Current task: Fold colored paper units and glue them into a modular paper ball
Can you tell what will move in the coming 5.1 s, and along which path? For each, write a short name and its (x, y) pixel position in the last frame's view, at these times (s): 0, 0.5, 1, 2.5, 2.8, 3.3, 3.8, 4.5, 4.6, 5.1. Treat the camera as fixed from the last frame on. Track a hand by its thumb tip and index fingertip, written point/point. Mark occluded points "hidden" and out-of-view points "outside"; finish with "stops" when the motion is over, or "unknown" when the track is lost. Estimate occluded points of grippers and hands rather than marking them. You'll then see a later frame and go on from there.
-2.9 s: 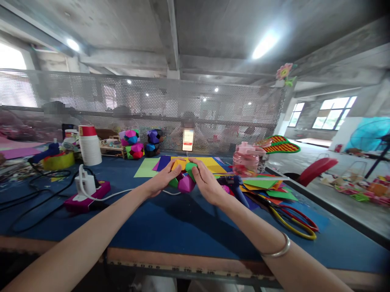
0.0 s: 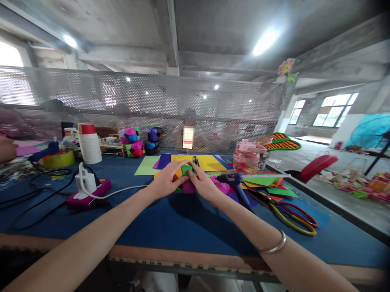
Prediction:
multicolored modular paper ball: (186, 178) (183, 180) (180, 177) (179, 178) (180, 177) (181, 178) (181, 178) (178, 166) (179, 166) (155, 144)
left hand: (188, 177)/(191, 162) (188, 180)/(195, 165) (184, 172)/(187, 161) (183, 173)/(186, 166) (183, 173)/(186, 166) (182, 170)/(189, 166) (183, 171)/(188, 166) (168, 151)/(179, 159) (168, 153)/(179, 158) (152, 141)/(156, 141)
right hand: (188, 170)/(185, 162) (188, 171)/(181, 166) (182, 181)/(187, 169) (184, 182)/(184, 169) (182, 180)/(184, 168) (182, 180)/(184, 168) (182, 179)/(185, 168) (184, 178)/(189, 165) (184, 178)/(189, 166) (180, 173)/(179, 168)

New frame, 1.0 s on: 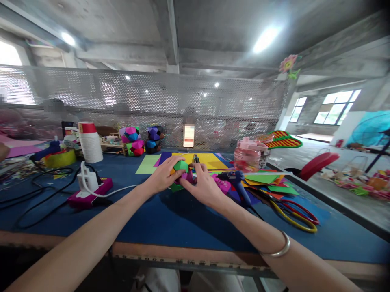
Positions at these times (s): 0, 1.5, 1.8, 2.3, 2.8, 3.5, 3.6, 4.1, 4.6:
multicolored modular paper ball: (181, 175) (180, 176) (181, 176) (183, 177) (182, 176) (180, 165) (180, 165) (156, 143) (160, 149)
left hand: (185, 171)/(188, 160) (184, 171)/(187, 164) (184, 171)/(187, 165) (183, 169)/(190, 164) (184, 170)/(189, 165) (169, 150)/(180, 158) (170, 151)/(180, 156) (153, 140)/(157, 140) (161, 150)/(162, 140)
right hand: (183, 179)/(188, 168) (185, 180)/(185, 168) (183, 178)/(185, 166) (183, 179)/(185, 167) (183, 178)/(186, 166) (186, 176)/(190, 164) (185, 177)/(190, 165) (181, 172)/(180, 166) (156, 172)/(163, 172)

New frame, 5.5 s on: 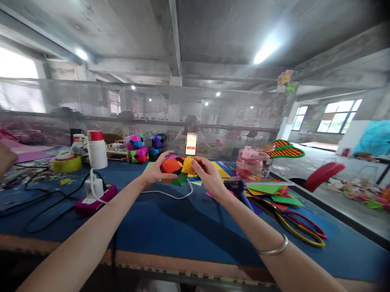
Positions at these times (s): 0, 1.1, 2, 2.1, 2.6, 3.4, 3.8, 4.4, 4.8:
multicolored modular paper ball: (174, 170) (178, 170) (179, 170) (179, 170) (177, 172) (185, 172) (185, 175) (192, 177) (191, 177)
left hand: (177, 177)/(175, 152) (184, 179)/(182, 157) (184, 175)/(183, 157) (184, 175)/(184, 157) (182, 174)/(181, 155) (178, 163)/(182, 152) (191, 175)/(191, 163) (190, 178)/(193, 169) (189, 177)/(190, 170)
right hand: (193, 161)/(190, 160) (193, 165)/(193, 158) (190, 168)/(189, 159) (190, 168)/(188, 159) (192, 164)/(190, 155) (196, 162)/(189, 159) (193, 164)/(187, 161) (201, 161)/(189, 163) (202, 161)/(189, 164)

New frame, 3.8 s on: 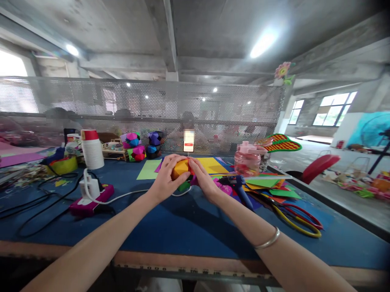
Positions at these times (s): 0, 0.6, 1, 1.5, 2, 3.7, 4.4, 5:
left hand: (188, 172)/(188, 160) (188, 176)/(190, 166) (186, 175)/(187, 167) (186, 175)/(188, 168) (186, 175)/(188, 169) (183, 162)/(179, 157) stops
right hand: (190, 161)/(184, 158) (198, 158)/(186, 160) stops

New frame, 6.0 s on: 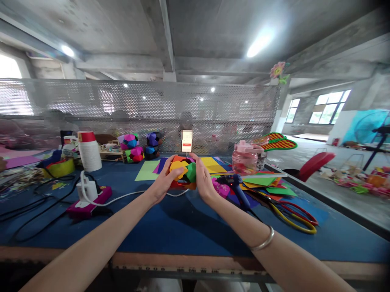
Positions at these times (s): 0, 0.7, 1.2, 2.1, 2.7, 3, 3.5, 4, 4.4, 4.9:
multicolored modular paper ball: (183, 173) (182, 173) (183, 173) (181, 172) (181, 168) (177, 163) (182, 169) (178, 170) (175, 169) (179, 174)
yellow folded paper unit: (178, 169) (178, 169) (179, 172) (177, 172) (174, 167) (170, 166) hidden hidden hidden hidden
left hand: (184, 168)/(178, 156) (184, 168)/(177, 155) (179, 165)/(178, 156) (180, 168)/(177, 155) (177, 159)/(174, 151) (177, 163)/(169, 150) (187, 184)/(177, 149) (172, 157)/(177, 155) (165, 153)/(178, 160) (175, 159)/(185, 165)
right hand: (199, 158)/(189, 153) (197, 159)/(189, 153) (196, 160)/(188, 153) (193, 161)/(186, 156) (201, 155)/(193, 154) (195, 158)/(181, 170) (191, 157)/(182, 163) unknown

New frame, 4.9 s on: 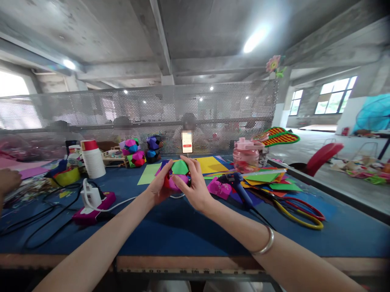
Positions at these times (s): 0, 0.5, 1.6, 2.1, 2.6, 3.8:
left hand: (173, 161)/(183, 166) (174, 162)/(183, 168) (166, 155)/(174, 157) (169, 161)/(173, 151) (176, 164)/(180, 157) (179, 169)/(182, 162)

